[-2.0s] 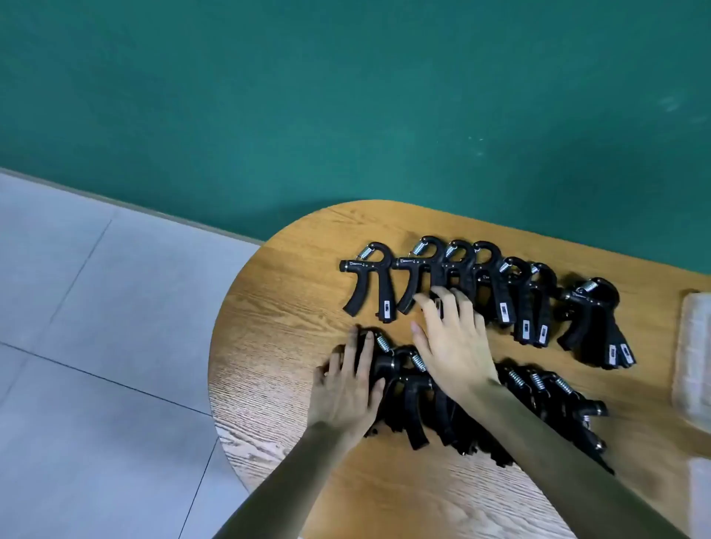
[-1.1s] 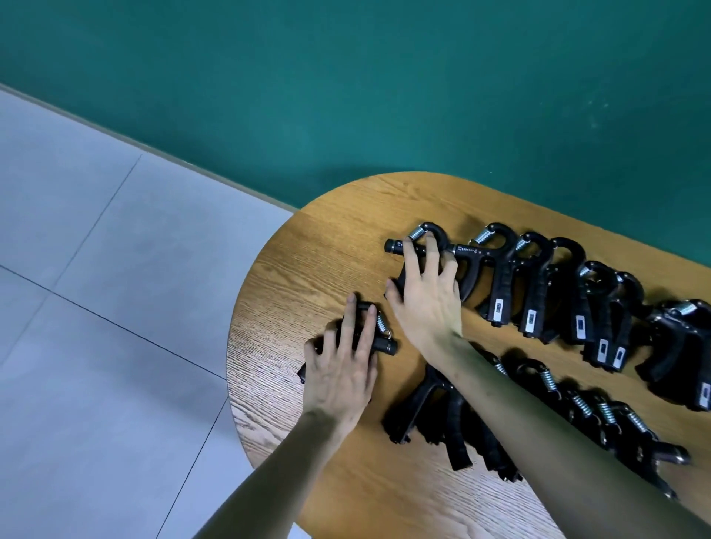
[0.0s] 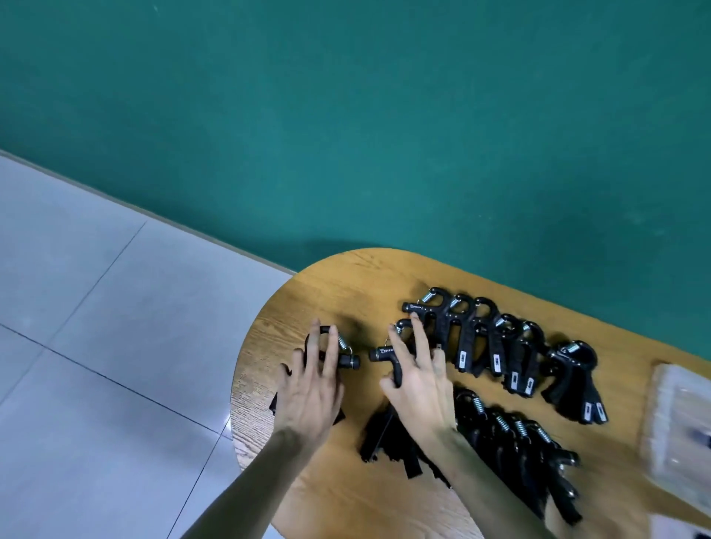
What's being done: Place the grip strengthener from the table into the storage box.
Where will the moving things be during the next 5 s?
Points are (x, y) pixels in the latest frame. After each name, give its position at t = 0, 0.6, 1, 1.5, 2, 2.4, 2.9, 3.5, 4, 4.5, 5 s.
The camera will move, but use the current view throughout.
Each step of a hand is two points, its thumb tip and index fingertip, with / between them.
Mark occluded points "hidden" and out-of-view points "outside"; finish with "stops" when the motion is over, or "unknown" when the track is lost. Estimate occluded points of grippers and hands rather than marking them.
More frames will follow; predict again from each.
black grip strengthener: (407, 361) (636, 494) outside outside outside outside outside outside stops
black grip strengthener: (320, 366) (531, 472) outside outside outside outside outside outside stops
left hand: (340, 377)/(326, 326) (546, 471)/(550, 398) outside outside outside outside outside outside outside (689, 504)/(664, 432) (481, 452)/(460, 403)
right hand: (391, 378)/(394, 326) (608, 520)/(632, 443) outside outside outside outside outside outside outside outside (558, 419)/(557, 378)

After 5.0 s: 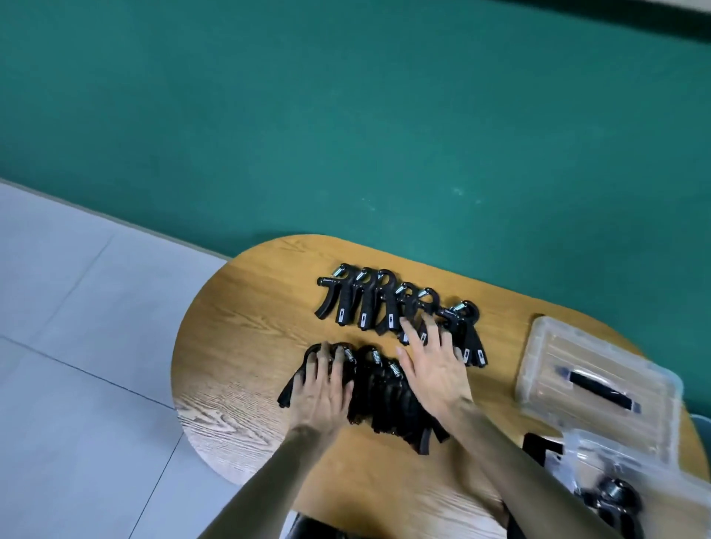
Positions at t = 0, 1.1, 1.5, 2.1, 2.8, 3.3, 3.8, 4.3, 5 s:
black grip strengthener: (339, 290) (338, 286) (333, 291) (348, 311) (480, 393) (709, 533) outside (664, 538) (647, 528)
black grip strengthener: (313, 374) (309, 372) (309, 371) (293, 370) (392, 379) (568, 466) (610, 522) (569, 503) (554, 497)
left hand: (348, 379)/(334, 344) (324, 379)/(311, 340) (323, 375)/(309, 340) (307, 371)/(288, 333) (412, 393)/(398, 336) (601, 487)/(604, 425) outside/(638, 484) (592, 517)/(590, 468) (560, 514)/(582, 466)
right hand: (401, 348)/(409, 320) (311, 303)/(325, 272) (324, 304)/(322, 274) (346, 324)/(338, 286) (460, 407)/(473, 350) (644, 524)/(680, 468) outside/(706, 533) outside/(640, 494) outside/(629, 490)

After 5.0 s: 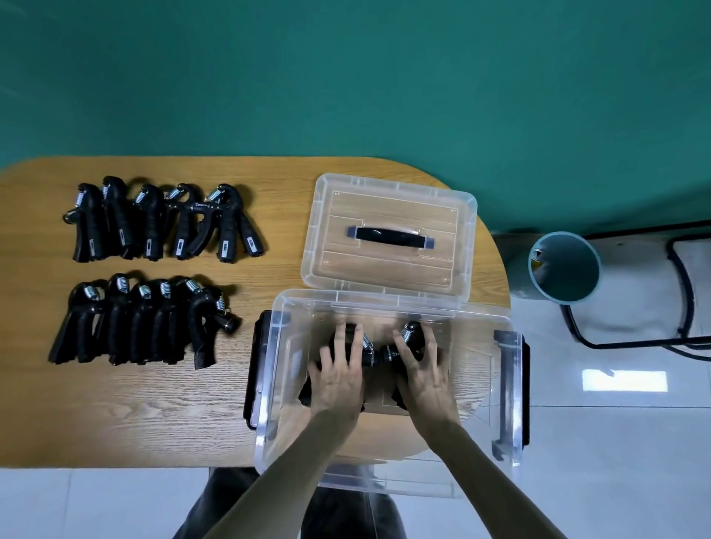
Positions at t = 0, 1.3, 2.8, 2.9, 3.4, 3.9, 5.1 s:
black grip strengthener: (409, 360) (343, 411) stops
black grip strengthener: (345, 360) hidden hidden hidden hidden hidden (282, 403)
black grip strengthener: (88, 220) (88, 220) (88, 220) (87, 213) (90, 214) (91, 239) (215, 323)
black grip strengthener: (79, 321) (79, 321) (79, 321) (74, 316) (69, 317) (19, 317) (107, 346)
left hand: (347, 374)/(355, 322) (68, 339)/(42, 276) (80, 314)/(56, 283) (84, 314)/(55, 282) (77, 315)/(53, 282) (32, 315)/outside (130, 340)/(103, 286)
right hand: (408, 376)/(399, 329) (101, 341)/(128, 273) (54, 242)/(58, 202) (60, 246)/(57, 199) (83, 238)/(60, 200) (82, 263)/(56, 222) (194, 359)/(190, 293)

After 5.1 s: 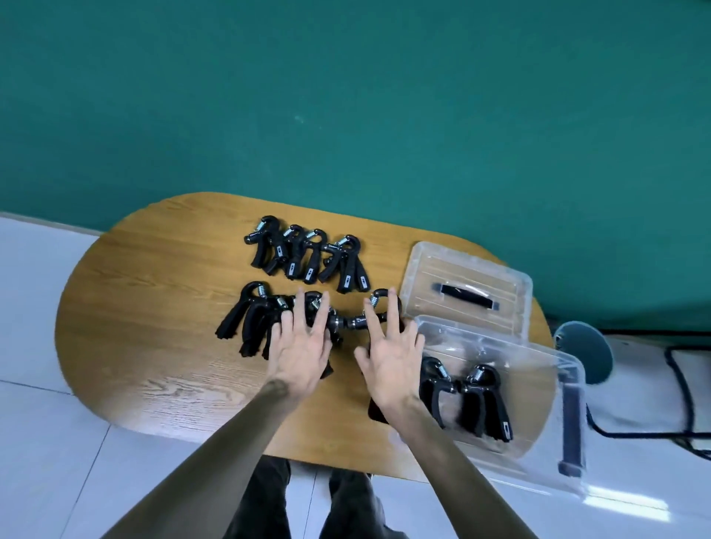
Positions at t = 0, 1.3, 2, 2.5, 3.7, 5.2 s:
black grip strengthener: (381, 328) (496, 396) (487, 395) stops
black grip strengthener: (311, 329) (443, 384) stops
left hand: (325, 328)/(322, 288) (451, 390)/(452, 353) (446, 391)/(446, 354) (457, 387)/(455, 348) (245, 323)/(229, 293) (251, 308)/(246, 279)
right hand: (365, 351)/(374, 304) (487, 408)/(497, 369) (481, 405)/(481, 368) (494, 375)/(498, 353) (288, 284)/(298, 261) (265, 254)/(253, 228)

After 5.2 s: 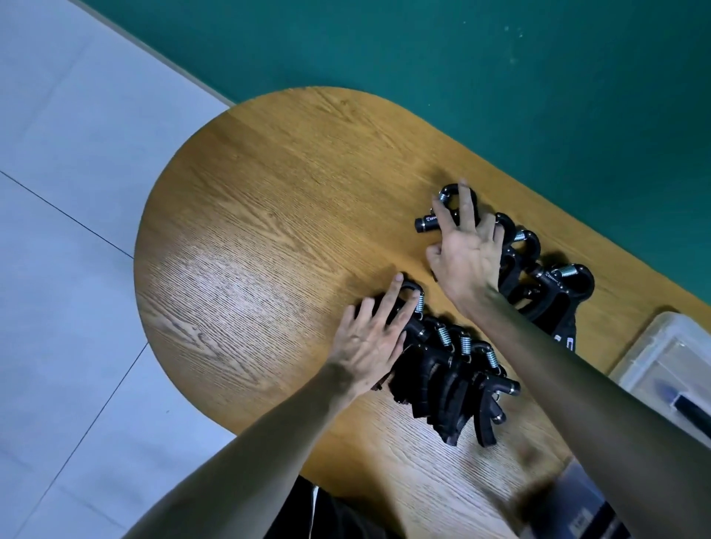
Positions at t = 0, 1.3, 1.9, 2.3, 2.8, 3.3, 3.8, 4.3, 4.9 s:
black grip strengthener: (455, 228) outside outside outside outside outside outside stops
black grip strengthener: (398, 319) (591, 512) outside outside outside outside stops
left hand: (403, 331)/(411, 285) (604, 523)/(677, 474) outside outside outside outside outside outside/(629, 461) (427, 373)/(417, 319)
right hand: (445, 248)/(443, 199) outside outside outside outside outside outside outside (498, 358)/(523, 314)

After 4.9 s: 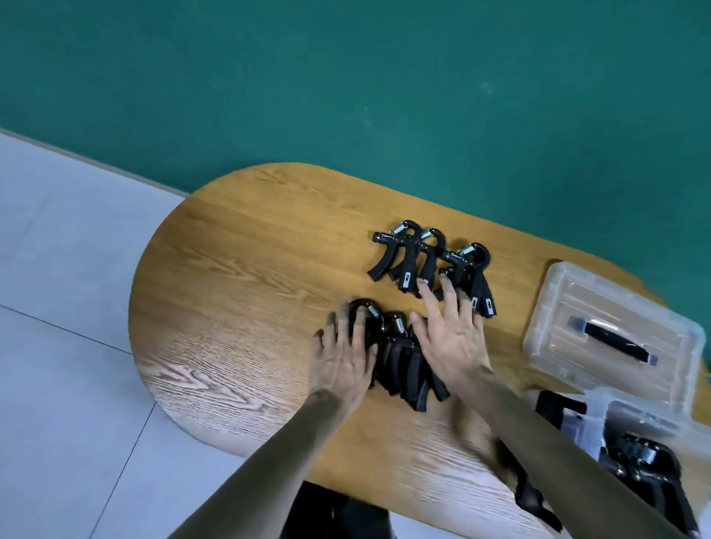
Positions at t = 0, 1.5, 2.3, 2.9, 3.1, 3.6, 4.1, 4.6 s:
black grip strengthener: (400, 252) (404, 264) (512, 415) outside outside (699, 505) (669, 491) (665, 487)
black grip strengthener: (360, 331) (338, 331) (411, 412) (641, 503) (667, 515) (620, 480) (594, 460) (595, 461)
left hand: (373, 341)/(356, 303) (359, 347)/(344, 300) (437, 443)/(434, 378) (673, 538)/outside outside (653, 508)/(668, 455) (618, 485)/(627, 434) (621, 486)/(625, 436)
right hand: (416, 312)/(427, 278) (390, 274)/(395, 240) (487, 453)/(512, 385) outside outside (696, 535)/outside (661, 509)/(684, 459) (660, 507)/(679, 461)

